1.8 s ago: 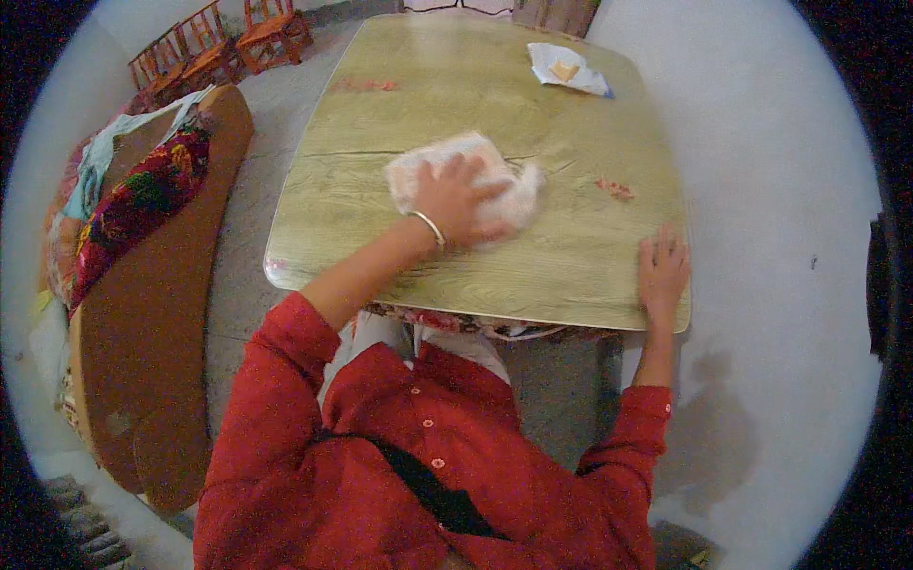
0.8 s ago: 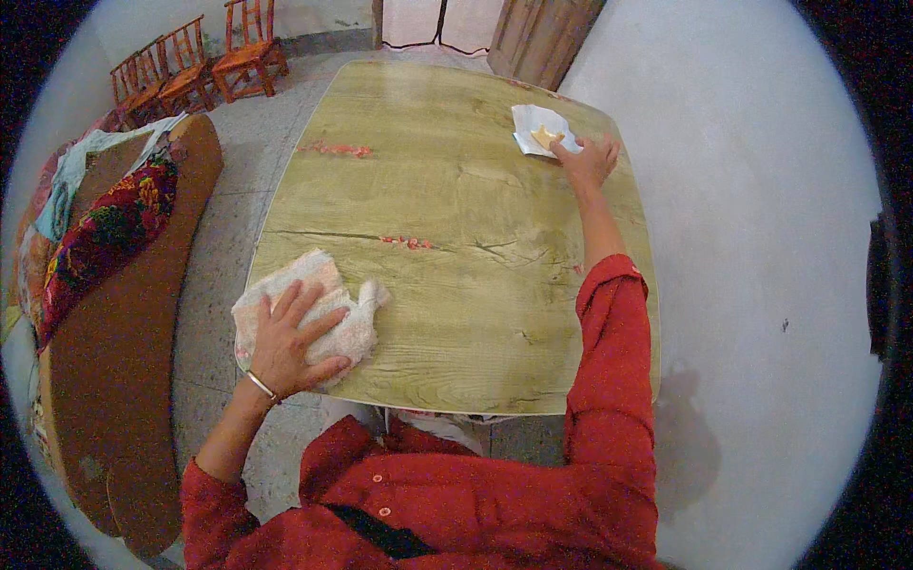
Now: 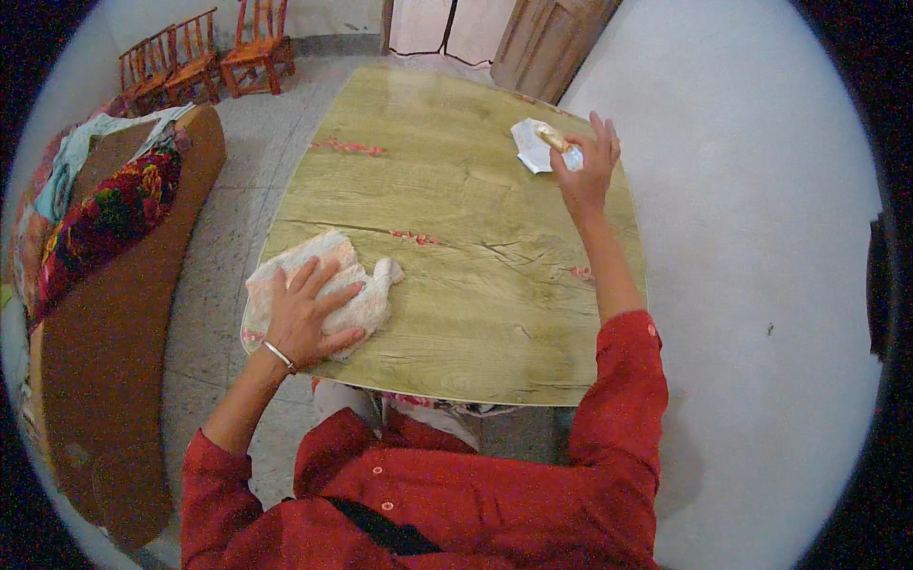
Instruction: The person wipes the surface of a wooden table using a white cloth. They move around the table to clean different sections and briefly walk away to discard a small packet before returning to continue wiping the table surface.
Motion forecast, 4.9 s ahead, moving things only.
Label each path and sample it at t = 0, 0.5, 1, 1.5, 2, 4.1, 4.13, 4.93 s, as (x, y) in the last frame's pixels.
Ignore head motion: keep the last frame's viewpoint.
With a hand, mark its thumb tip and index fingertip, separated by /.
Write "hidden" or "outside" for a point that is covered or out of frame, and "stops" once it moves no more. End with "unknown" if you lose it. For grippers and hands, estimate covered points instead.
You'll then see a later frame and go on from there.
white and peach cloth: (320, 292) (342, 314) (339, 303) (342, 307) (345, 309) (408, 307) (415, 312) (411, 270)
yellow snack piece: (552, 138) outside hidden hidden hidden (550, 157) stops
left hand: (357, 334)/(355, 288) (377, 365)/(378, 320) (369, 354)/(371, 308) (369, 357)/(370, 313) (369, 358)/(370, 314) (412, 314)/(399, 259) (391, 309)/(376, 257) (283, 287)/(265, 269)
right hand: (559, 151)/(569, 140) (586, 540)/(622, 520) outside outside/(671, 552) (666, 569)/(692, 534) (430, 316)/(437, 264) (418, 326)/(419, 276) (403, 308)/(393, 267)

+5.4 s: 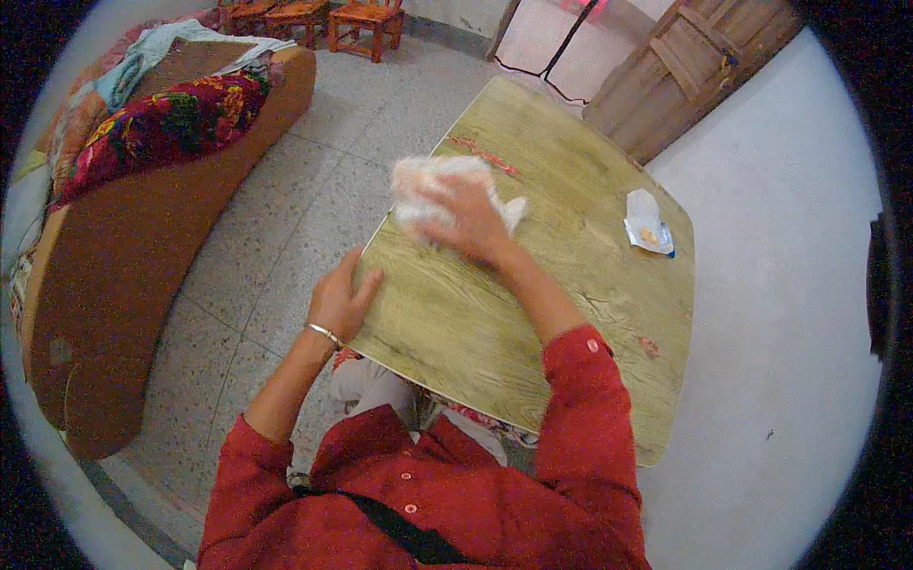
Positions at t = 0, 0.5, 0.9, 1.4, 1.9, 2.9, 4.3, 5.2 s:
white and peach cloth: (449, 197) (490, 153) (424, 254) (585, 281) (588, 344) (601, 331) (606, 387) (669, 383)
left hand: (377, 275)/(360, 249) (392, 277)/(376, 251) (352, 249)/(336, 215) (392, 264)/(373, 225) (392, 283)/(359, 240) (392, 285)/(362, 243) (385, 294)/(349, 251) (366, 309)/(332, 262)
right hand: (431, 223)/(433, 186) (456, 165)/(467, 140) (410, 294)/(404, 252) (550, 293)/(564, 260) (561, 366)/(577, 332) (573, 344)/(593, 315) (582, 397)/(605, 367) (661, 383)/(674, 369)

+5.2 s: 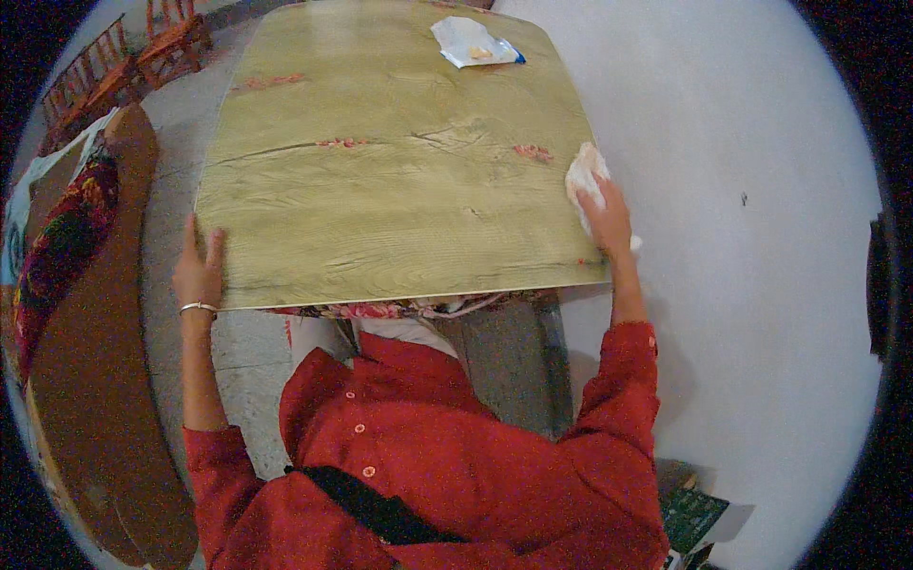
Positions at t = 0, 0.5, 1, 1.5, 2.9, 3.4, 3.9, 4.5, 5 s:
white and peach cloth: (593, 191) (490, 253) (589, 220) (573, 221) (563, 171) (448, 192) (588, 206) (591, 196) (607, 240)
left hand: (219, 232)/(192, 214) (211, 233)/(186, 215) (212, 235)/(186, 217) (212, 242)/(188, 223) (218, 245)/(192, 228) (216, 245)/(191, 226) (217, 241)/(194, 225) (207, 248)/(185, 228) (205, 252)/(179, 233)
right hand: (579, 193)/(596, 175) (460, 285)/(476, 242) (557, 211)/(578, 189) (544, 230)/(559, 201) (536, 182)/(545, 155) (431, 220)/(430, 178) (559, 211)/(573, 185) (570, 197)/(584, 174) (585, 248)/(600, 223)

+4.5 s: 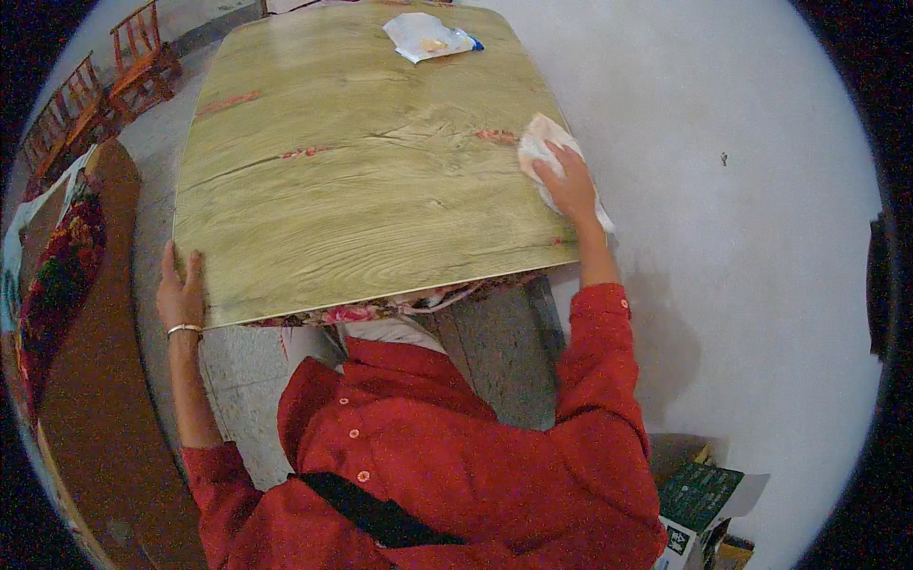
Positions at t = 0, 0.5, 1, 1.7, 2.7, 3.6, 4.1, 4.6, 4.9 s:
white and peach cloth: (556, 165) (575, 206) (568, 204) (531, 219) (464, 123) (419, 214) (461, 153) (449, 157) (359, 149)
left hand: (193, 257)/(169, 241) (192, 261)/(164, 246) (192, 260)/(167, 247) (195, 260)/(171, 245) (220, 242)/(197, 230) (216, 232)/(194, 218) (216, 230)/(195, 216) (215, 232)/(194, 220) (222, 224)/(201, 211)
right hand: (535, 168)/(548, 145) (554, 216)/(568, 190) (547, 213)/(559, 186) (509, 238)/(517, 202) (435, 130)/(446, 107) (408, 241)/(402, 203) (433, 170)/(443, 140) (427, 178)/(432, 146) (341, 174)/(342, 142)

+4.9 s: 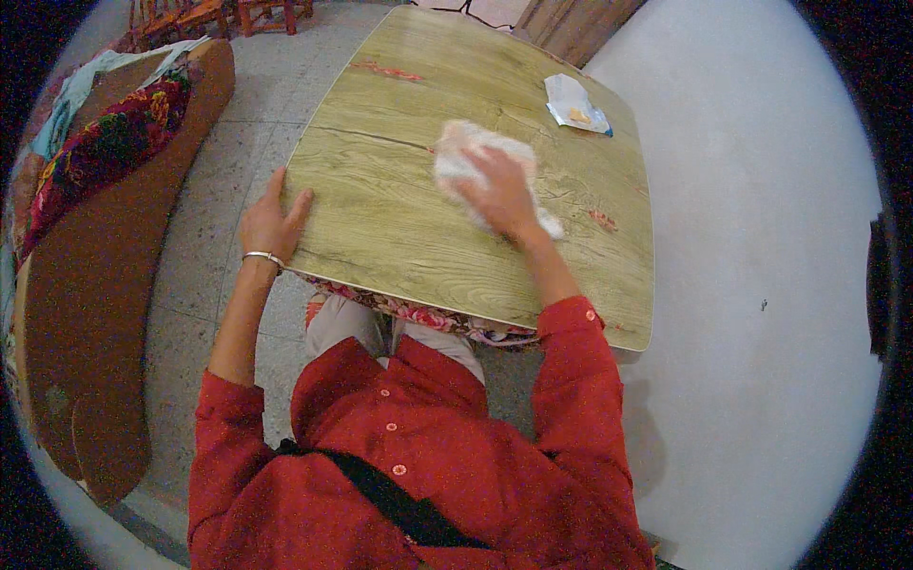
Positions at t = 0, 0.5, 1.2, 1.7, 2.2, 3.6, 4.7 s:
white and peach cloth: (488, 171) (535, 206) (525, 156) (464, 260) (434, 212) (429, 127) (411, 204)
right hand: (462, 190)/(470, 156) (511, 226)/(519, 190) (498, 166)/(507, 138) (451, 291)/(440, 247) (421, 240)/(412, 203) (408, 144)/(410, 113) (412, 237)/(391, 199)

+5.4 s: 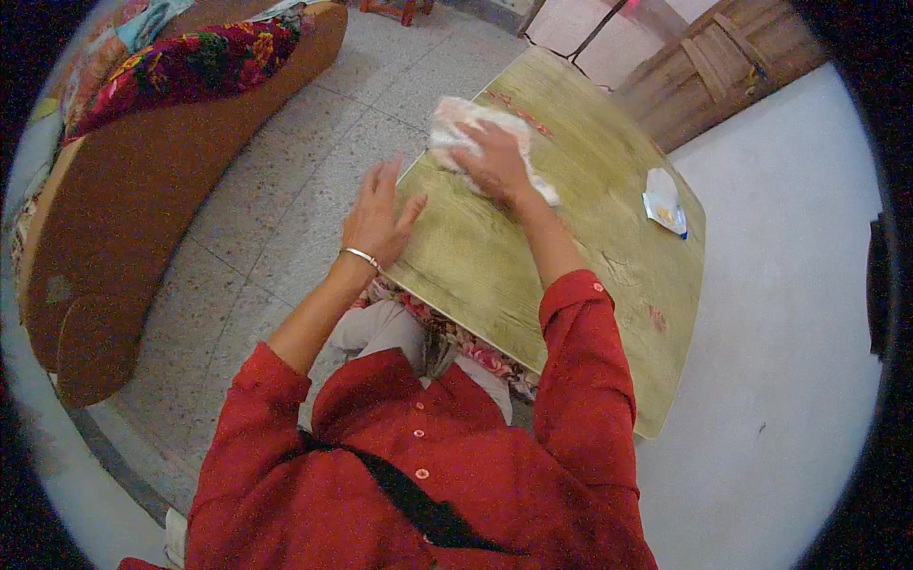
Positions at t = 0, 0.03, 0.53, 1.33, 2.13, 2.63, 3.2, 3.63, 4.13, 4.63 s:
white and peach cloth: (481, 145) (466, 156) (470, 291) (491, 316) (516, 289) (477, 232) (559, 274) (596, 356) (557, 312) (551, 226)
left hand: (416, 198)/(392, 160) (415, 193)/(389, 155) (345, 176)/(368, 167) (372, 168)/(393, 173) (395, 194)/(391, 176) (393, 198)/(389, 182) (388, 195)/(381, 181) stops
right hand: (449, 161)/(455, 130) (439, 170)/(443, 138) (465, 332)/(450, 292) (484, 358)/(470, 320) (507, 324)/(501, 284) (461, 260)/(457, 219) (528, 297)/(536, 258) (574, 373)/(589, 341) (536, 339)/(545, 299) (523, 240)/(532, 204)

